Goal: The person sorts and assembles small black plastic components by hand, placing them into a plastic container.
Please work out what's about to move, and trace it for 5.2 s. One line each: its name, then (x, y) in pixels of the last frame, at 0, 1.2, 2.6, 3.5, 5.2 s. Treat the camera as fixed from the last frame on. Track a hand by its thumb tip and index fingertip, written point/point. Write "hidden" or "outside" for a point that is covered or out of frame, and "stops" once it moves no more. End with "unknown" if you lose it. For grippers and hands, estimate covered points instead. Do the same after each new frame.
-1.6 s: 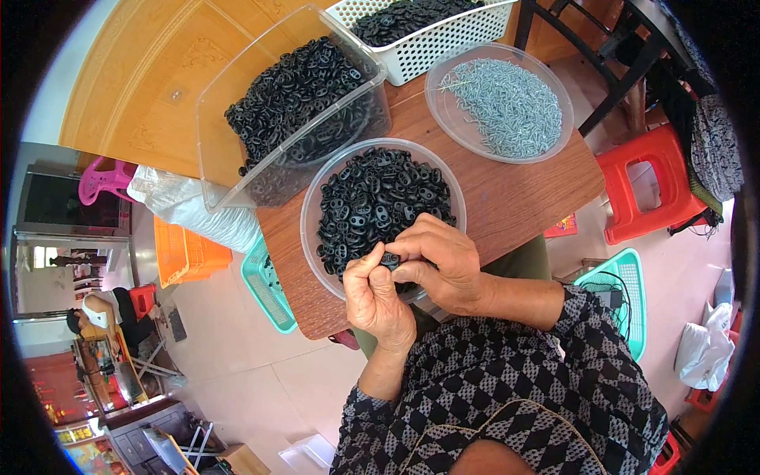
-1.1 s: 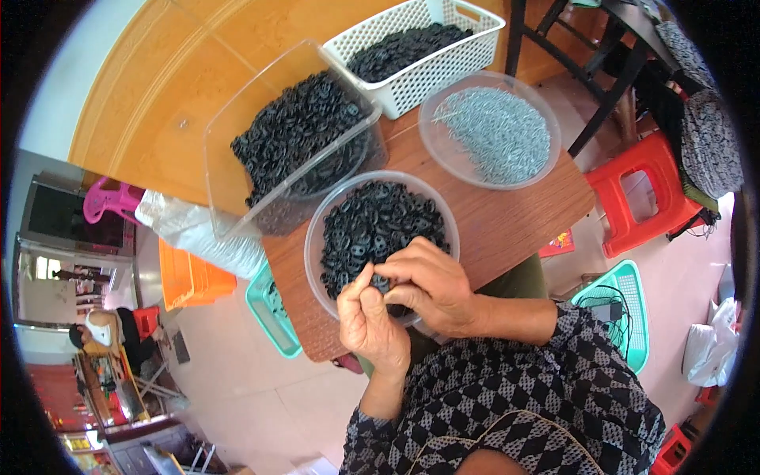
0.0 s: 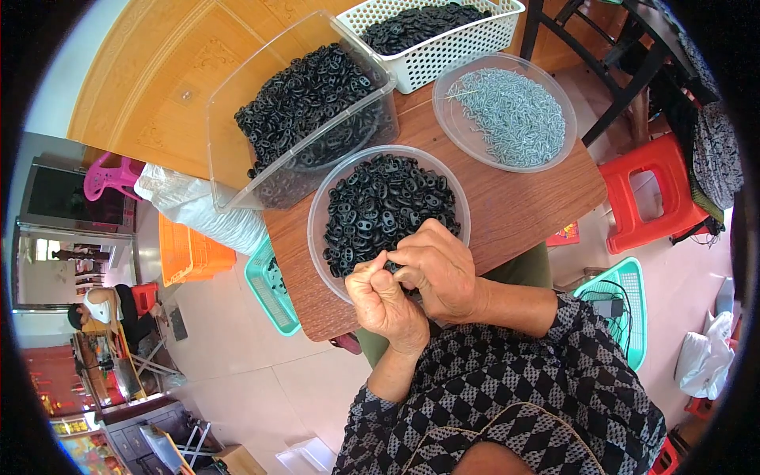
left hand: (381, 278)/(382, 260) (377, 267)/(369, 253) (376, 258)/(382, 251) (390, 263)/(383, 256) (390, 274)/(390, 267)
right hand: (397, 281)/(397, 258) (469, 120)/(465, 111) (398, 263)/(399, 267) (405, 269)/(402, 263) (477, 133)/(475, 131)

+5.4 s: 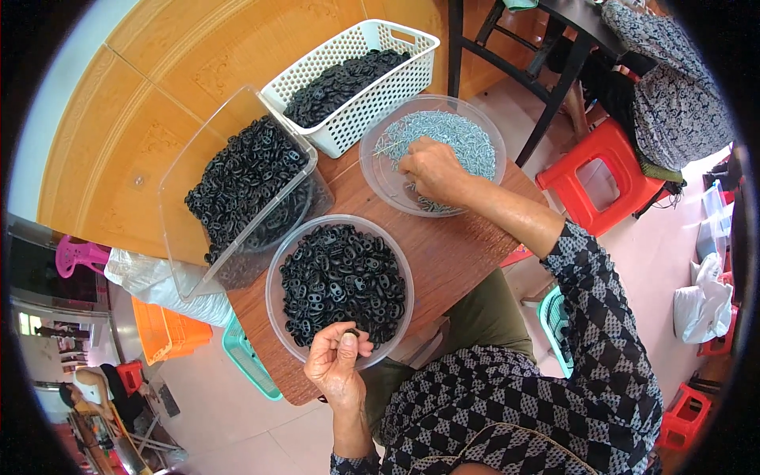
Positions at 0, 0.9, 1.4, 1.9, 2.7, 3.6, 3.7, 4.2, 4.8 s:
right hand: (411, 178)/(408, 177) (398, 175)/(407, 173) (409, 192)/(409, 192) (397, 180)/(406, 176) (398, 189)/(401, 186) (363, 326)/(359, 316) (362, 327)/(359, 316) (362, 329)/(359, 319) (355, 330)/(355, 321)

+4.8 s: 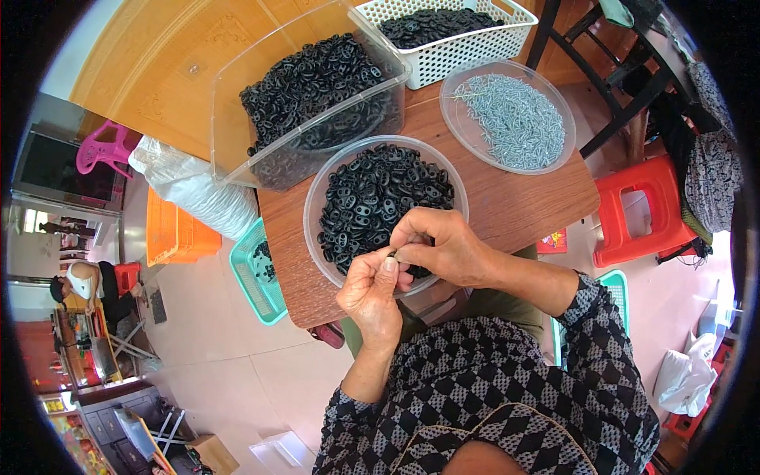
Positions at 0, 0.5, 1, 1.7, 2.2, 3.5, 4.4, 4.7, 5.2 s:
small black plastic plunger: (393, 255) (370, 250) (369, 249) (379, 249) (384, 249) (386, 247) (387, 246) (387, 249) (390, 254)
small metal spring: (397, 253) (377, 245) (377, 245) hidden hidden hidden hidden hidden hidden
black oval plastic cord lock shell: hidden hidden hidden (391, 231) (391, 236) (388, 243) (390, 243) (392, 244) (394, 248)
left hand: (389, 258)/(392, 253) (367, 251)/(366, 245) (365, 251)/(364, 243) (375, 252)/(372, 236) (382, 253)/(377, 239) (387, 251)/(378, 231) (382, 247)/(378, 232) (382, 253)/(376, 232) (389, 260)/(377, 236)
right hand: (398, 257)/(400, 248) (402, 211)/(407, 200) (395, 222)/(398, 217) (399, 230)/(391, 223) (399, 233)/(391, 229) (402, 244)/(395, 237) (398, 258)/(393, 233) (400, 261)/(397, 235) (399, 265)/(398, 239)

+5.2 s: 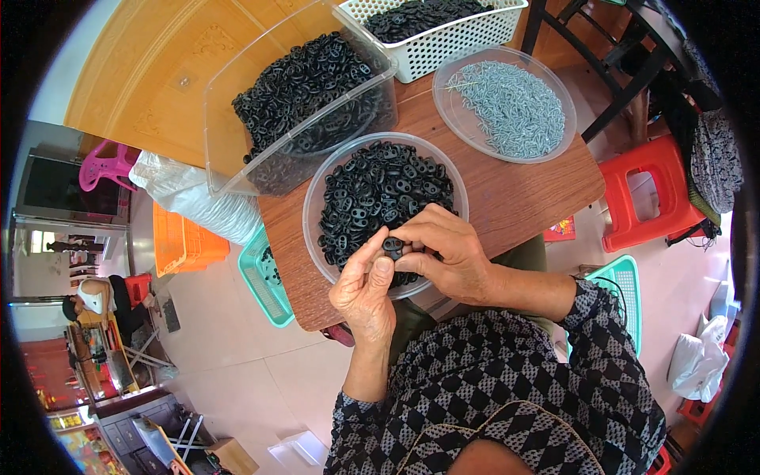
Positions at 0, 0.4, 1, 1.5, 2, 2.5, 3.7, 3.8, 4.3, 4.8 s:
black oval plastic cord lock shell: (393, 247) (391, 253) (390, 261) (389, 261) (408, 237) (455, 16) hidden hidden hidden hidden
left hand: (388, 260)/(375, 235) (387, 269)/(373, 242) (384, 275)/(371, 252) (382, 273)/(374, 257) (383, 257)/(378, 240) (379, 254)/(366, 240) (381, 229)/(367, 214) (382, 232)/(367, 216) (392, 252)/(393, 243) (375, 246)/(369, 239)
right hand: (400, 264)/(396, 237) (401, 269)/(397, 244) (398, 275)/(395, 248) (395, 273)/(397, 252) (418, 245)/(416, 232) (464, 23)/(462, 13) (405, 226)/(399, 216) (401, 233)/(395, 222) (410, 209)/(401, 203) (393, 213)/(396, 211)

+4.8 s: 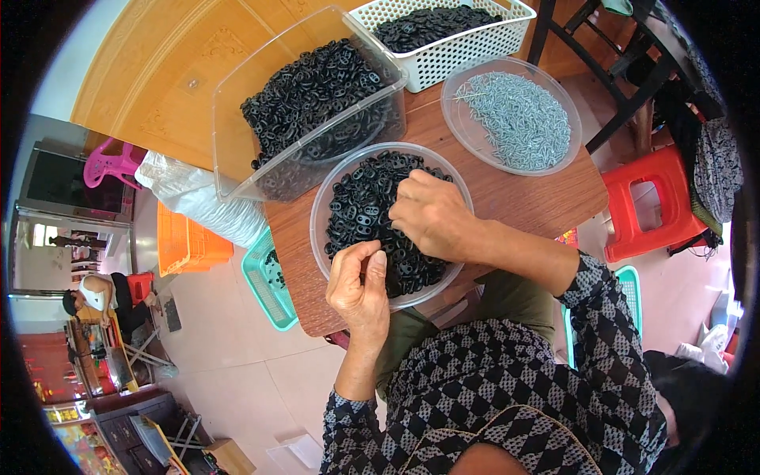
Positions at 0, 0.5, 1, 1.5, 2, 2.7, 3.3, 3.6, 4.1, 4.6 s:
small black plastic plunger: hidden (391, 238) (391, 243) (394, 253) (397, 257) (397, 244) (388, 250) (391, 254) stops
left hand: (381, 256)/(375, 248) (387, 246)/(379, 235) (390, 248)/(380, 234) (392, 254)/(388, 245) (394, 258)/(389, 249) (394, 248)/(393, 248) (384, 253)/(381, 250) (388, 257)/(387, 254) (392, 261)/(389, 254) (392, 262)/(391, 257)
right hand: (399, 223)/(402, 221) (403, 238)/(407, 233) (398, 237)/(406, 236) (469, 133)/(469, 131) (475, 148)/(483, 148) (412, 252)/(421, 249) (405, 261)/(406, 254) (409, 249)/(413, 252) (408, 255)/(411, 256) (405, 256)/(407, 255)

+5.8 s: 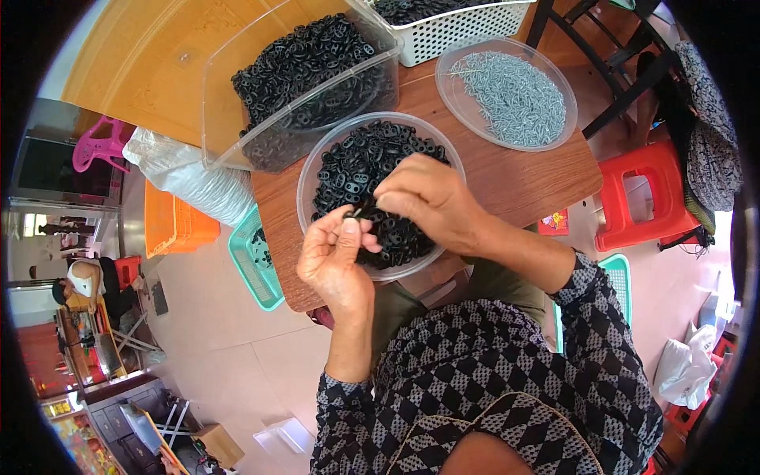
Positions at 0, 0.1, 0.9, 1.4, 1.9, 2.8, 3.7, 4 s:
small black plastic plunger: (350, 215) (335, 225) (348, 233) (363, 228) (366, 227) (378, 236) (380, 232) (382, 229)
small metal spring: (357, 211) (341, 220) (355, 228) (369, 223) (371, 223) hidden hidden hidden
left hand: (349, 221)/(347, 212) (332, 228)/(330, 219) (345, 235)/(343, 225) (360, 232)/(359, 223) (362, 231)/(361, 222) (373, 240)/(371, 228) (378, 235)/(368, 219) (379, 233)/(369, 215)
right hand: (389, 202)/(389, 198) (406, 199)/(402, 189) (400, 229)/(399, 222) (396, 229)/(391, 220) (395, 227)/(387, 217) (392, 211)/(384, 211) (387, 217)/(387, 220) (384, 219)/(383, 221)

